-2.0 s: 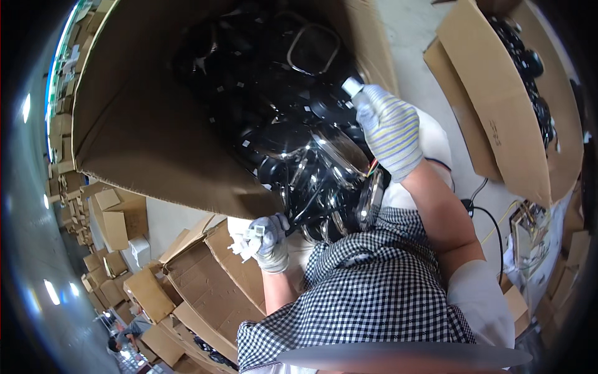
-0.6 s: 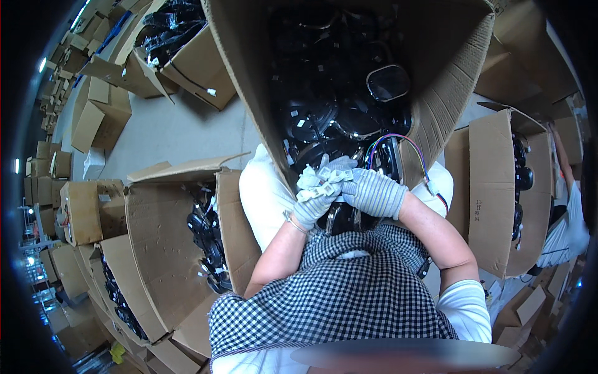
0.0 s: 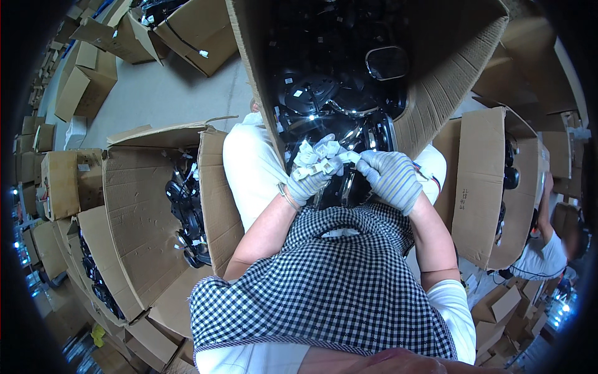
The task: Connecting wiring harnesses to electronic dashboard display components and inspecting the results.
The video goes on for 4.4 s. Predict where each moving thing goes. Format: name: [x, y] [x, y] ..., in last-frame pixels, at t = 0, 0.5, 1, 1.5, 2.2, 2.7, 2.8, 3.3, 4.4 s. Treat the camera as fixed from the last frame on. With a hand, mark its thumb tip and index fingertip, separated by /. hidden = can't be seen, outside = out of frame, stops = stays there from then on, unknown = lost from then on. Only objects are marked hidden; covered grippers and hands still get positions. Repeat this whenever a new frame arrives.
multicolored test cable with white plug: [425, 174] [353, 169] [371, 188] [400, 155] [398, 163] [402, 134] [403, 130] [404, 111] [400, 143]
bunch of black dashboard units with white connectors: [322, 166] [325, 169] [326, 168] [343, 188] [320, 148] [327, 137] [315, 130] [319, 138] [325, 167]
black dashboard display: [310, 92] [310, 92] [310, 92] [328, 99] [330, 105] hidden hidden hidden hidden
chrome-rimmed dashboard display: hidden hidden hidden hidden hidden hidden hidden [348, 83] [363, 97]
left hand: [341, 161]/[348, 163] [335, 166]/[343, 154] [345, 181]/[351, 160] [350, 204]/[366, 190] [314, 128]/[325, 128] [339, 139]/[343, 123] [332, 133]/[331, 116] [339, 119]/[338, 107] [324, 155]/[327, 145]
right hand: [361, 164]/[365, 164] [357, 169]/[365, 173] [328, 81]/[347, 70] [335, 132]/[315, 117] [462, 157]/[440, 142] [364, 43]/[362, 39] [357, 39]/[351, 36] [346, 129]/[339, 121] [373, 158]/[372, 175]

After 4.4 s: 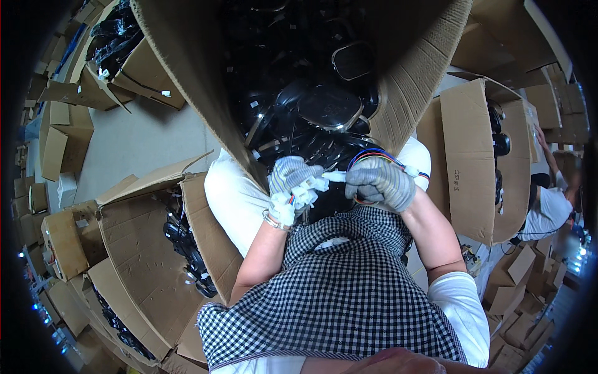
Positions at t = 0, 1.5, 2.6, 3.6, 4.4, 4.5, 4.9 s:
multicolored test cable with white plug: [376, 152] [323, 147] [376, 115] [411, 190] [323, 132] stops
bunch of black dashboard units with white connectors: [306, 187] [303, 182] [296, 166] [149, 282] [184, 251] stops
chrome-rimmed dashboard display: [330, 108] [328, 107] [323, 91] hidden hidden hidden hidden
left hand: [303, 176]/[304, 164] [294, 167]/[310, 163] [286, 156]/[305, 142] [121, 282]/[112, 274] [284, 79]/[277, 59] [292, 40]/[283, 29] [314, 43]/[313, 37]
right hand: [350, 175]/[353, 191] [337, 143]/[326, 141] [335, 53]/[336, 43] [409, 177]/[404, 170] [333, 137]/[320, 118] [331, 135]/[318, 121] [331, 131]/[321, 129]

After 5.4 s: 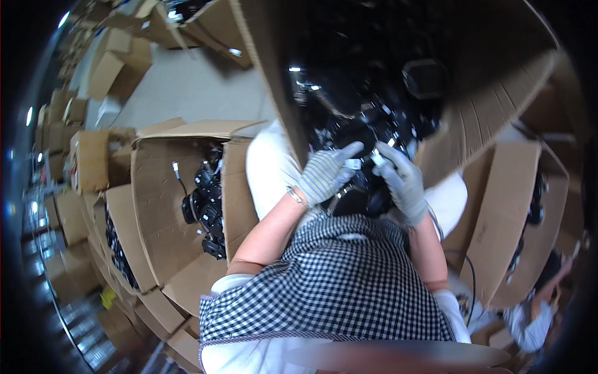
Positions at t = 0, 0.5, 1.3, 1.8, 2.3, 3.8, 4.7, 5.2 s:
multicolored test cable with white plug: [378, 159] [438, 225] [370, 192] [429, 197] [422, 180] [429, 168] [436, 169] [441, 169]
bunch of black dashboard units with white connectors: [348, 161] [352, 192] [352, 189] [347, 184] [336, 166] [348, 181] [348, 157] [347, 145]
chrome-rimmed dashboard display: [335, 92] [340, 119] [332, 115] [333, 114] [335, 113] [331, 115] [328, 115] [327, 106]
left hand: [356, 168]/[358, 145] [358, 199]/[361, 183] [357, 198]/[361, 187] [359, 191]/[366, 187] [347, 167]/[353, 157] [360, 182]/[367, 179] [361, 163]/[370, 165] [356, 151]/[363, 145]
right hand: [386, 165]/[383, 146] [371, 198]/[361, 181] [380, 188]/[376, 191] [315, 108]/[316, 105] [386, 118]/[383, 113] [365, 187]/[365, 192] [373, 79]/[378, 78] [390, 122]/[387, 118]

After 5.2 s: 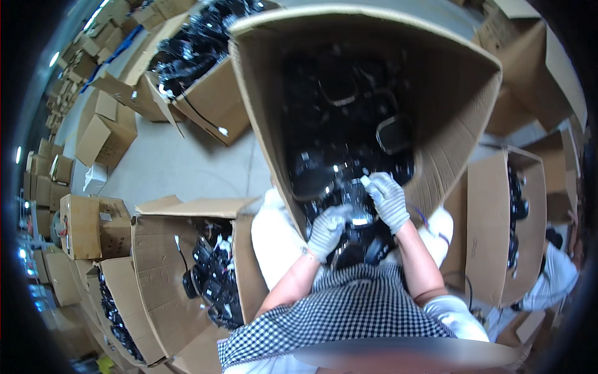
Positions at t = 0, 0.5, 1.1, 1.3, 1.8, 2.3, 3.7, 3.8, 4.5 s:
multicolored test cable with white plug: [420, 213] [413, 226] [415, 229] [412, 229] [413, 229] [413, 235] [418, 228] [418, 227] [413, 230]
bunch of black dashboard units with white connectors: [336, 213] [346, 249] [345, 246] [345, 253] [348, 250] [345, 250] [351, 261] [354, 260] [364, 261]
chrome-rimmed dashboard display: [313, 182] [323, 190] [323, 188] [321, 188] [320, 181] [323, 186] [315, 191] [317, 189] [321, 186]
left hand: [345, 217]/[349, 211] [360, 249]/[365, 228] [363, 241]/[363, 229] [360, 243]/[364, 232] [360, 241]/[364, 229] [357, 238]/[358, 230] [364, 256]/[364, 246] [365, 258]/[366, 247] [368, 260]/[375, 250]
right hand: [370, 186]/[367, 183] [364, 255]/[357, 246] [384, 238]/[377, 253] [381, 239]/[374, 252] [381, 236]/[378, 248] [371, 243]/[367, 250] [377, 228]/[388, 209] [378, 228]/[390, 206] [383, 219]/[385, 201]

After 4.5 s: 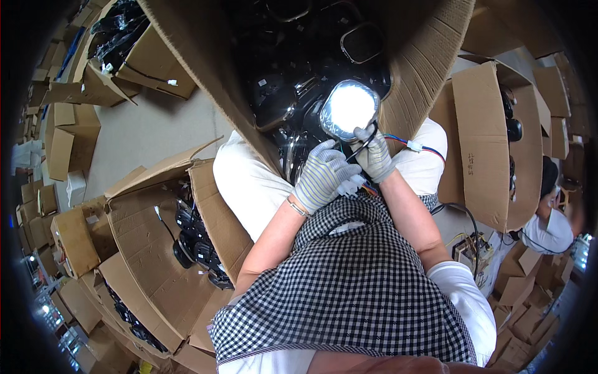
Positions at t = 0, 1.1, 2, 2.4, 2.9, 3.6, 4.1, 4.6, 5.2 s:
multicolored test cable with white plug: [397, 139] hidden [406, 141] [365, 127] [386, 148] [399, 150] [381, 151] [383, 165] [396, 136]
bunch of black dashboard units with white connectors: [346, 182] [290, 122] [300, 138] [319, 183] [319, 184] [334, 205] [350, 209] [346, 194] [318, 186]
chrome-rimmed dashboard display: [277, 106] [263, 100] [266, 108] hidden hidden hidden hidden hidden hidden
black dashboard display: [349, 110] [308, 86] hidden hidden hidden hidden hidden hidden hidden
left hand: [350, 181]/[356, 168] [307, 115]/[303, 93] [319, 125]/[312, 110] [331, 176]/[339, 160] [333, 173]/[332, 159] [343, 198]/[343, 183] [350, 191]/[359, 175] [347, 198]/[352, 182] [334, 182]/[335, 166]
right hand: [358, 130]/[357, 109] outside [334, 117]/[330, 105] [365, 171]/[350, 169] [353, 170]/[348, 177] [287, 106]/[297, 85] [287, 153]/[272, 143] [379, 196]/[377, 200] [331, 96]/[324, 85]

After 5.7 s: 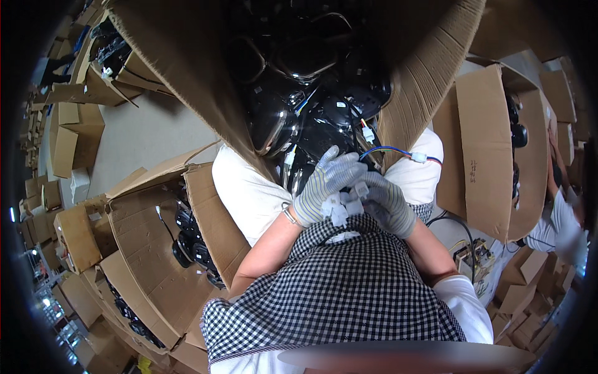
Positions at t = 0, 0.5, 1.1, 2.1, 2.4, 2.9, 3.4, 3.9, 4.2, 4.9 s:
multicolored test cable with white plug: [388, 149] [379, 142] [388, 134] [388, 133] [388, 129] [388, 130] [397, 123] [397, 121] [387, 131] [399, 142]
bunch of black dashboard units with white connectors: [338, 201] [312, 184] [301, 182] [296, 178] [294, 177] [296, 178] [291, 175] [287, 167] [289, 172] [310, 189]
black dashboard display: [276, 129] [260, 115] [264, 112] [264, 117] [264, 111] [266, 113] [264, 109] [260, 109] [259, 111] [264, 113]
left hand: [355, 203]/[363, 167] [322, 167]/[326, 160] [308, 176]/[311, 160] [321, 174]/[321, 174] [321, 177]/[320, 178] [318, 180]/[313, 183] [320, 184]/[318, 175] [303, 158]/[306, 145] [304, 158]/[310, 145] [321, 181]/[326, 169]
right hand: [358, 205]/[356, 196] [367, 132]/[364, 130] [355, 153]/[348, 143] [340, 167]/[336, 160] [341, 172]/[336, 166] [331, 178]/[327, 173] [330, 121]/[324, 120] [333, 113]/[334, 114] [319, 170]/[321, 166] [337, 179]/[340, 186]

